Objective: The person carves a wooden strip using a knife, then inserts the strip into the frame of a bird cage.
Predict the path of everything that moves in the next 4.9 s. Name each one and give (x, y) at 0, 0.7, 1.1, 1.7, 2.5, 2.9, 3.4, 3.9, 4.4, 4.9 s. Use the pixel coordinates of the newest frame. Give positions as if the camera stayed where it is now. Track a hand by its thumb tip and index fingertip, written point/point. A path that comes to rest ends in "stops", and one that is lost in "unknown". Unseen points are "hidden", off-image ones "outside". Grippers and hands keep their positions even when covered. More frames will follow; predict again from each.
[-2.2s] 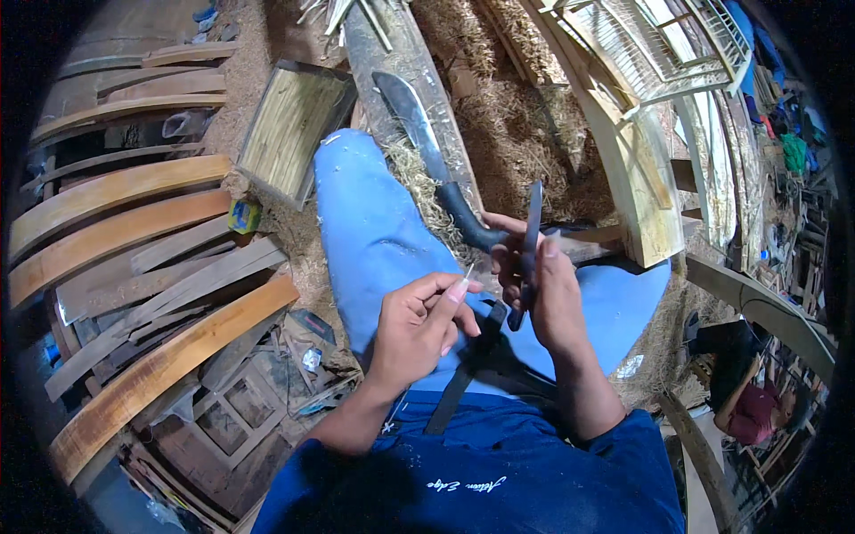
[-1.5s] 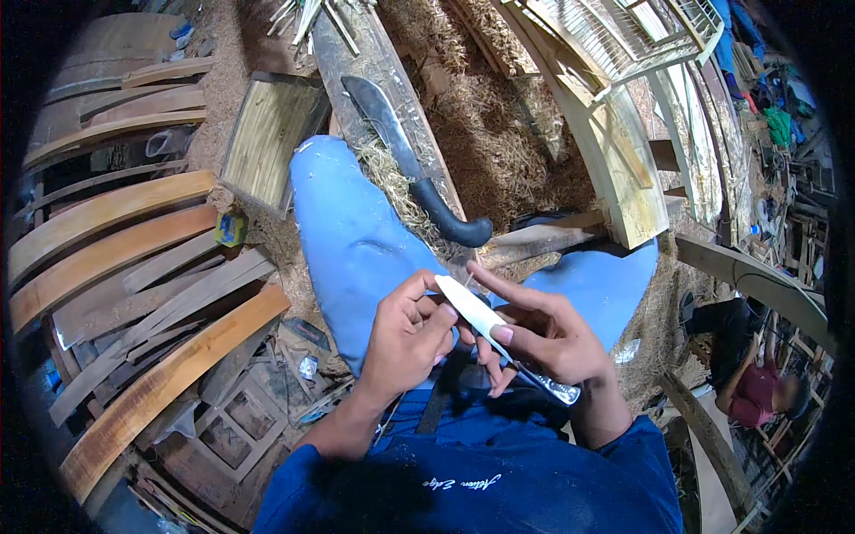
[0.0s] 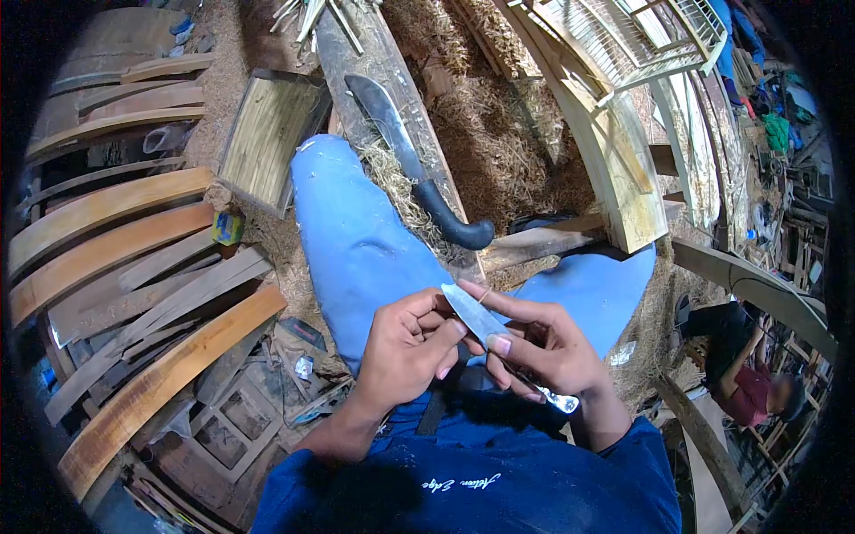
small silver knife: (505, 347) (511, 343) (505, 345) (519, 331) (514, 331) (528, 319) (529, 321) (541, 303) (496, 343) (512, 328)
thin wooden strip: (448, 334) (455, 336) (457, 332) (469, 315) (474, 309) (479, 304) (478, 305) (452, 309) (458, 323) (474, 312)
left hand: (465, 315)/(474, 309) (466, 321)/(473, 313) (462, 313)/(471, 312) (462, 321)/(470, 320) (462, 318)/(471, 323) (463, 323)/(471, 326) (461, 321)/(468, 320) (439, 325)/(447, 324) (461, 315)/(473, 308) (464, 322)/(470, 317)
right hand: (493, 338)/(467, 286) (501, 336)/(474, 282) (495, 338)/(466, 284) (513, 319)/(486, 272) (505, 322)/(476, 289) (512, 322)/(481, 287) (516, 315)/(486, 276) (542, 283)/(522, 241) (485, 325)/(459, 287) (499, 318)/(471, 288)

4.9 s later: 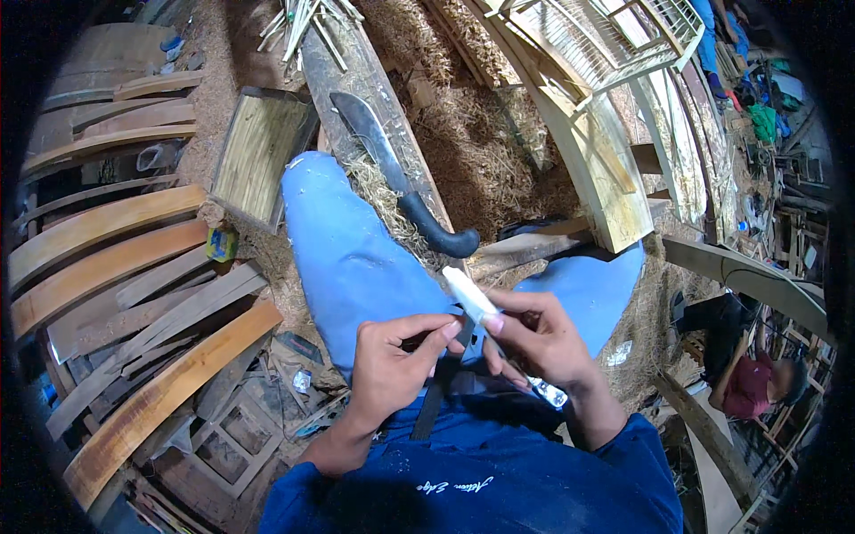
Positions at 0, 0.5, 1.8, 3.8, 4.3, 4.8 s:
small silver knife: (497, 331) (496, 341) (522, 317) (493, 342) (494, 345) (489, 348)
right hand: (484, 321)/(457, 294) (485, 326)/(457, 300) (516, 301)/(483, 279) (483, 324)/(455, 292) (486, 325)/(458, 300) (477, 333)/(448, 303)

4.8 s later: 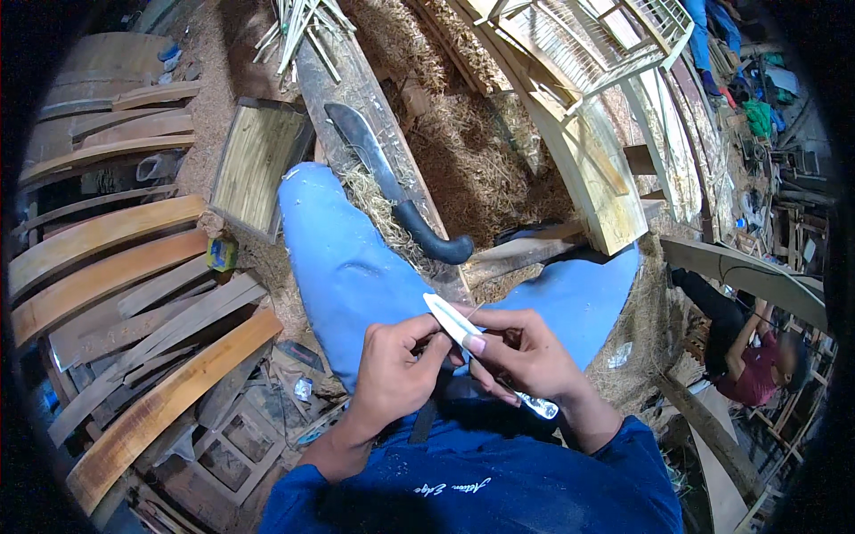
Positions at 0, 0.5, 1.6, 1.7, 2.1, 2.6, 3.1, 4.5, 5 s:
small silver knife: (482, 352) (502, 336) (523, 309) (531, 303) (526, 300) (478, 296) (402, 278) (369, 288) (374, 287)
thin wooden strip: (450, 335) (457, 322) (455, 320) (453, 316) (446, 311) (436, 310) (348, 348) (347, 357) (348, 358)
left hand: (447, 332)/(460, 326) (447, 330)/(456, 331) (445, 329)/(455, 334) (444, 325)/(456, 330) (445, 313)/(456, 305) (427, 316)/(432, 305) (348, 323)/(352, 309) (339, 325)/(344, 320) (342, 325)/(345, 320)
right hand: (470, 338)/(441, 309) (492, 321)/(467, 286) (512, 296)/(491, 269) (526, 285)/(502, 257) (531, 273)/(504, 244) (438, 293)/(447, 299) (390, 284)/(384, 269) (368, 298)/(350, 280) (375, 297)/(358, 278)

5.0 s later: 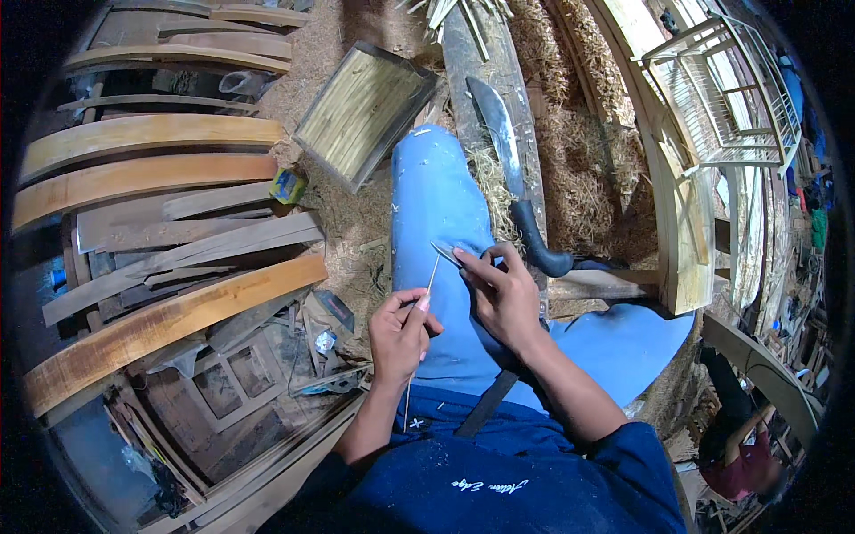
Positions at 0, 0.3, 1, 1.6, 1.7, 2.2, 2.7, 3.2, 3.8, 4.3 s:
small silver knife: (472, 272) (471, 274) (497, 237) (462, 309) (464, 311) (467, 295) (475, 284) (471, 293) (477, 282) (504, 266)
thin wooden strip: (418, 334) (419, 334) (432, 310) (430, 293) (430, 296) (433, 295) (431, 301) (430, 298) (432, 299) (450, 266)
left hand: (426, 299)/(427, 295) (424, 298)/(428, 295) (437, 307)/(440, 300) (427, 306)/(426, 302) (428, 307)/(427, 304) (427, 305)/(429, 302) (426, 307)/(428, 303) (424, 305)/(428, 303) (425, 308)/(429, 306) (441, 285)/(444, 276)
right hand: (469, 282)/(460, 259) (468, 286)/(458, 263) (461, 228)/(463, 234) (458, 317)/(461, 307) (458, 318)/(465, 310) (459, 301)/(467, 296) (464, 291)/(475, 287) (464, 301)/(470, 296) (472, 288)/(479, 283) (491, 266)/(502, 259)

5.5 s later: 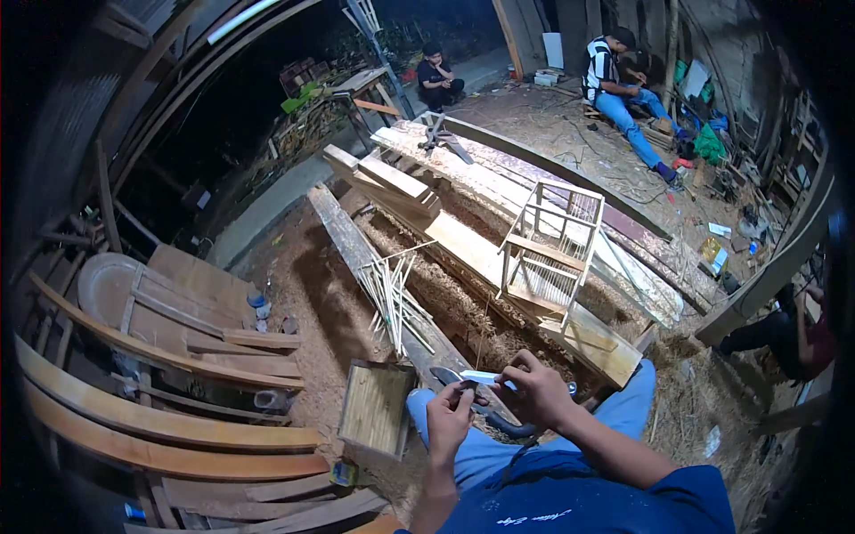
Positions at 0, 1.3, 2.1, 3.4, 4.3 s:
small silver knife: (505, 383) (572, 289) (615, 315) (587, 326) (532, 398)
thin wooden strip: (476, 371) (505, 353) (512, 349) (510, 359) (506, 409)
left hand: (470, 389)/(477, 386) (494, 381)/(499, 366) (463, 375)/(467, 377) (472, 384)/(465, 371) (508, 392)/(515, 384)
right hand: (498, 388)/(505, 383) (559, 289)/(560, 290) (596, 291)/(597, 286) (562, 315)/(564, 324) (526, 406)/(523, 366)

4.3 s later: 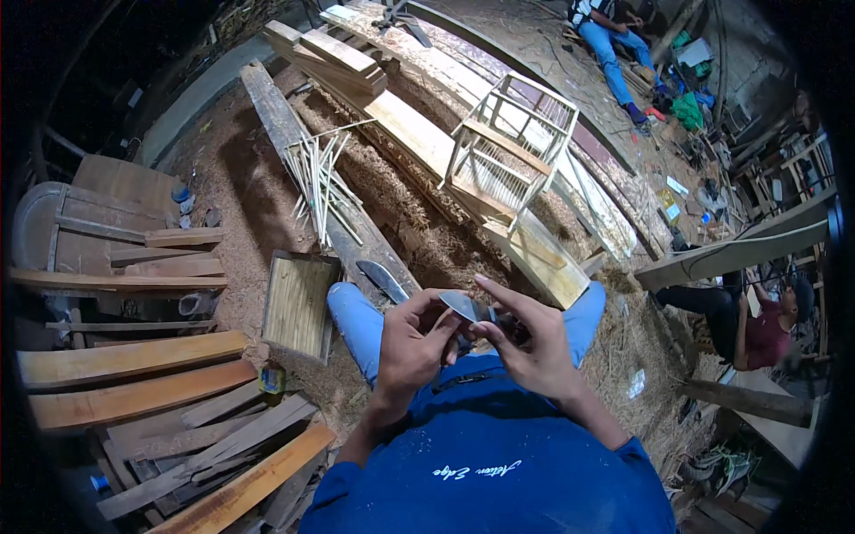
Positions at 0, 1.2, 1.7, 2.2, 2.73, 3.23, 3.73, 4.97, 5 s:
small silver knife: (489, 322) (498, 350) (499, 352) (503, 348) (515, 339) (516, 340) (504, 351) (499, 339) (499, 338)
left hand: (457, 309)/(467, 299) (460, 334)/(472, 327) (463, 339)/(468, 339) (462, 332)/(465, 327) (462, 337)/(464, 331) (463, 333)/(464, 330) (467, 338)/(469, 332) (462, 320)/(465, 316) (463, 319)/(465, 316)
right hand: (481, 330)/(481, 279) (485, 344)/(465, 316) (484, 348)/(468, 322) (485, 346)/(469, 308) (498, 333)/(485, 301) (501, 339)/(488, 301) (487, 352)/(471, 319) (481, 325)/(461, 306) (481, 323)/(462, 306)

